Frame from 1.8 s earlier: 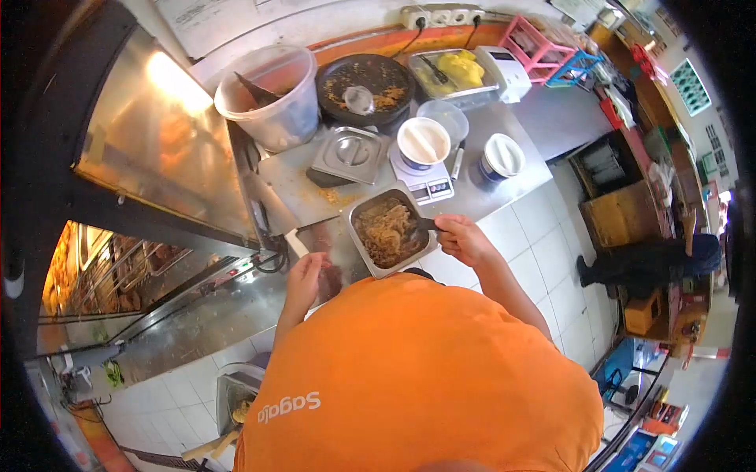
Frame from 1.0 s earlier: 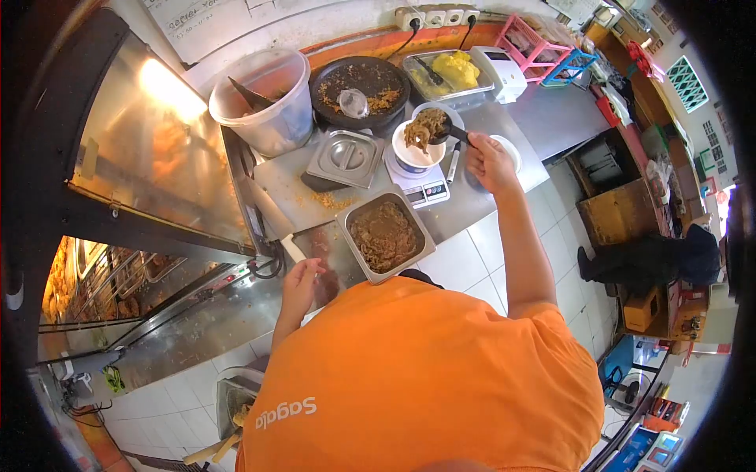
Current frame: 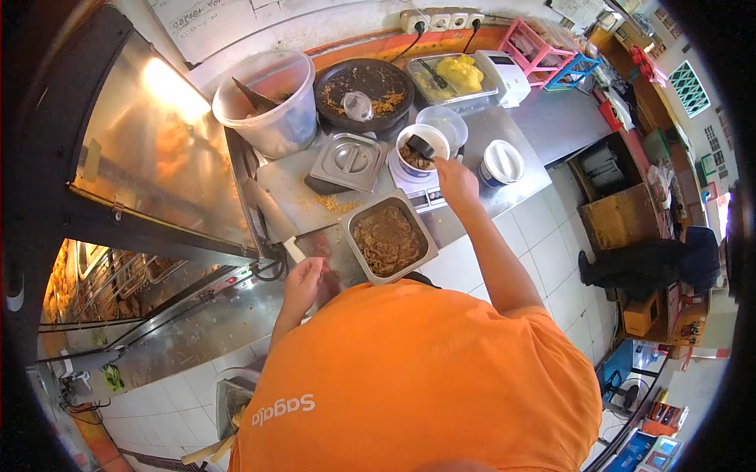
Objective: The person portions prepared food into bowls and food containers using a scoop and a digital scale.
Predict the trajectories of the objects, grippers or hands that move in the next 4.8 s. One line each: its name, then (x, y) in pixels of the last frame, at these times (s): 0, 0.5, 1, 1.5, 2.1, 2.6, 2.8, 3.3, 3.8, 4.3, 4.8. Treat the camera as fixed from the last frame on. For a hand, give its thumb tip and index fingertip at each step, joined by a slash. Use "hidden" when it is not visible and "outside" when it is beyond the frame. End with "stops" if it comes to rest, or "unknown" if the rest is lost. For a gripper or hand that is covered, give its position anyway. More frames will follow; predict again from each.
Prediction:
black serving scoop: (423, 149) (434, 147) (428, 147) (396, 202) (389, 224) (408, 191) (427, 147) (420, 150) (424, 148) (395, 235) (422, 220)
left hand: (318, 262)/(324, 261) (319, 263)/(325, 263) (316, 266)/(323, 265) (312, 267)/(320, 266) (317, 267)/(323, 269) (317, 267)/(324, 268) (320, 267)/(326, 266) (319, 269)/(326, 268) (322, 267)/(328, 267) (351, 174)/(344, 172) (351, 170)/(343, 167)
right hand: (441, 169)/(438, 162) (453, 166)/(452, 159) (447, 166)/(444, 158) (418, 202)/(417, 202) (402, 230)/(405, 229) (437, 193)/(435, 196) (446, 164)/(444, 160) (441, 169)/(435, 161) (447, 173)/(443, 166) (417, 245)/(414, 239) (451, 227)/(446, 221)

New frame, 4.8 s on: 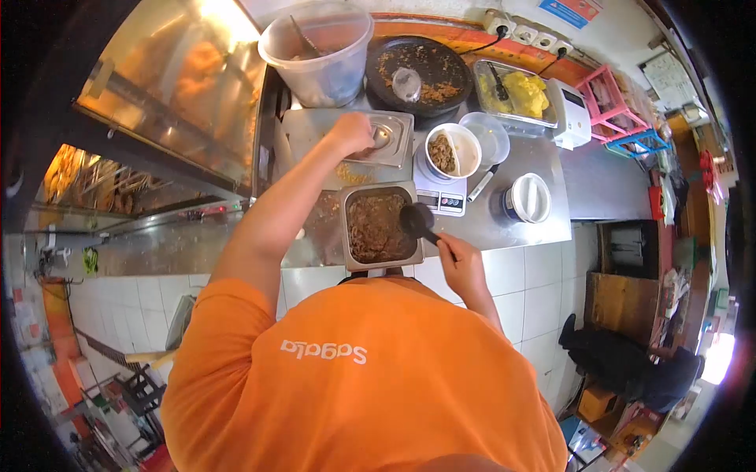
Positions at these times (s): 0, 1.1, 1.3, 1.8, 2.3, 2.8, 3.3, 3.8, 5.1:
black serving scoop: (419, 223) (376, 227) (328, 246) (125, 253) (90, 203) hidden hidden hidden hidden
square steel food pan: (380, 225) (377, 230) (338, 250) (146, 251) (113, 210) (105, 187) stops
square steel pan lid: (380, 138) (371, 227) (327, 248) (127, 257) (91, 206) hidden hidden hidden hidden
left hand: (372, 145)/(365, 139) (342, 259)/(341, 261) (304, 287)/(308, 289) (128, 308)/(129, 294) (80, 243)/(83, 231) (80, 220)/(82, 205) (161, 243)/(159, 248) (273, 190)/(270, 192) (345, 194)/(342, 174)
right hand: (444, 244)/(441, 235) (405, 248)/(419, 255) (369, 257)/(382, 262) (150, 245)/(159, 249) (98, 192)/(107, 199) (126, 205)/(122, 206) (406, 76)/(397, 76) (395, 53)/(392, 63) (482, 174)/(482, 171)

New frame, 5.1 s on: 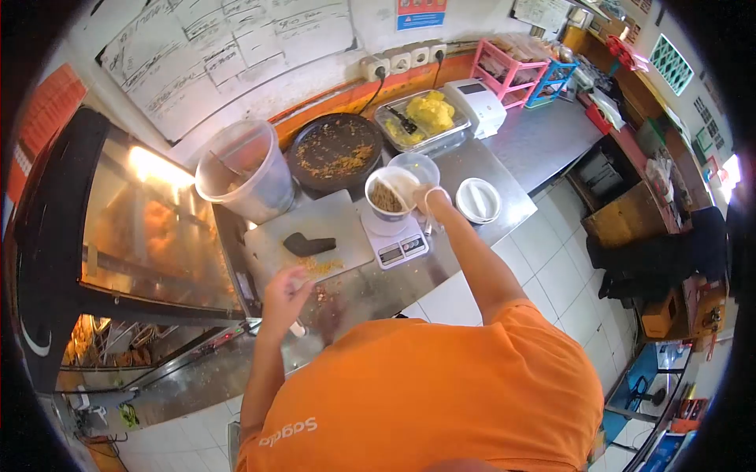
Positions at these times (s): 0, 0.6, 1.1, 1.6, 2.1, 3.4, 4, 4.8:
divided paper bowl: (392, 192) (473, 158) stops
divided paper bowl: (477, 201) (477, 201) (462, 193) (381, 203) stops
left hand: (311, 285)/(302, 270) (291, 322)/(283, 311) (304, 320)/(297, 310) (304, 324)/(299, 314) (189, 339)/(175, 334) outside outside (171, 446)/(170, 443)
right hand: (423, 207)/(423, 204) (481, 166)/(482, 174) (482, 210)/(484, 210) (411, 197)/(416, 214) (422, 252)/(418, 239) (50, 348)/(36, 316) (51, 366)/(39, 342) (77, 371)/(72, 351)

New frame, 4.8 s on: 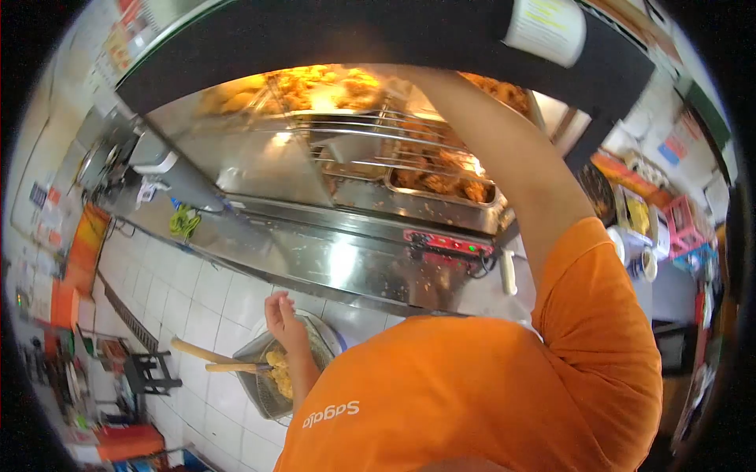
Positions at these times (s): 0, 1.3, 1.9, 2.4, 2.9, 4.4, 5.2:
sliding glass warmer door: (242, 142) (242, 142) (242, 142) (242, 142) (242, 142) (242, 142) (233, 113)
left hand: (282, 298)/(284, 293) (545, 266)/(545, 262) (554, 268)/(553, 264) (557, 274)/(556, 270) (549, 276)/(550, 272) (283, 317)/(285, 310) (295, 117)/(276, 97)
right hand: (301, 103)/(308, 84) (619, 241)/(622, 244) (622, 258)/(629, 244) (622, 260)/(621, 255) (647, 249)/(647, 245) (308, 71)/(303, 48) (367, 147)/(355, 129)

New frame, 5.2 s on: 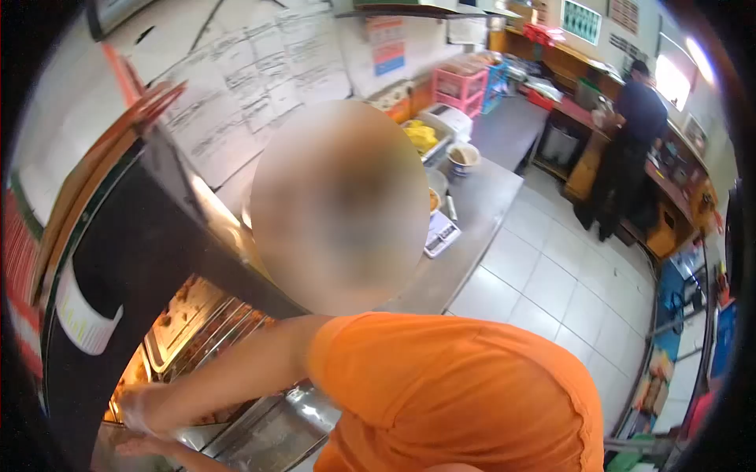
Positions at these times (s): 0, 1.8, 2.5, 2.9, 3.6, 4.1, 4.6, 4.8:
divided paper bowl: (433, 198) (433, 198) (433, 198) (433, 198) (433, 198) (433, 198) (421, 203) (432, 177)
paper order receipt: (86, 313) (86, 313) (86, 313) (86, 313) (93, 324) (428, 243) (404, 223) (411, 192)
sliding glass warmer door: (124, 451) (222, 372) (222, 372) (222, 372) (222, 372) hidden hidden hidden
handful of fried chicken pieces: (433, 201) (433, 201) (433, 201) (433, 201) (433, 201) (433, 201) (422, 203) (435, 179)
left hand: (145, 422)/(125, 423) (338, 378)/(303, 380) (345, 238)/(304, 235) (363, 258)/(318, 247) (108, 336)/(80, 344) (424, 228)/(412, 239) (404, 218)/(402, 230) (413, 191)/(411, 202)
right hand: (179, 433)/(165, 425) (432, 160)/(421, 158) (358, 248)/(344, 231) (377, 257)/(369, 239) (457, 234)/(450, 236) (537, 179)/(530, 183) (474, 157)/(474, 162) (477, 158)/(476, 165)

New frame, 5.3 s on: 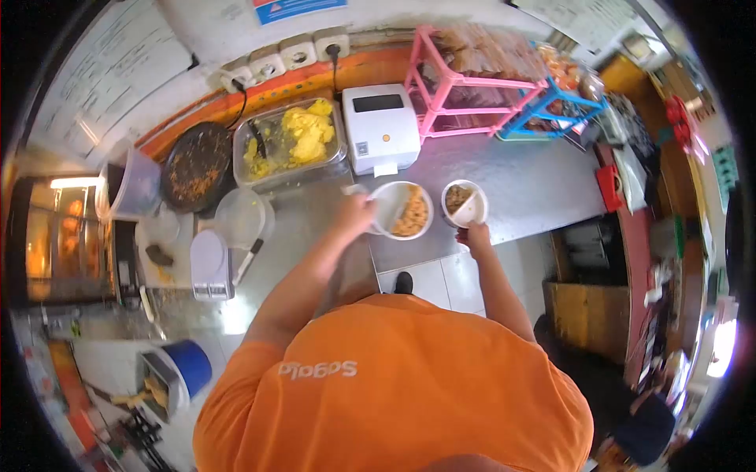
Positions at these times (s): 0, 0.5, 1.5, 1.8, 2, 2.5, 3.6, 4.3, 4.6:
divided paper bowl: (399, 210) (437, 216) hidden hidden hidden hidden hidden hidden hidden
paper order receipt: (356, 192) (393, 204) (191, 256) (197, 177) (217, 167) (224, 160) (216, 170) stops
black tongs: (257, 140) (257, 140) (261, 143) (260, 145) (265, 160) (282, 123) (268, 155) (273, 165) (251, 168)
handful of fried chicken pieces: (411, 214) (445, 217) hidden hidden hidden hidden hidden hidden hidden
left hand: (375, 201)/(370, 207) (423, 215)/(412, 222) (188, 258)/(195, 252) (220, 196)/(210, 175) (238, 191)/(230, 169) (245, 186)/(238, 166) (246, 184)/(226, 160) stops
right hand: (468, 221)/(461, 222) (469, 170)/(476, 156) (270, 149)/(271, 141) (270, 170)/(271, 160) (273, 173)/(273, 165) (276, 157)/(280, 147) (260, 162)/(273, 161) (269, 174)/(272, 165) (245, 177)/(254, 180)

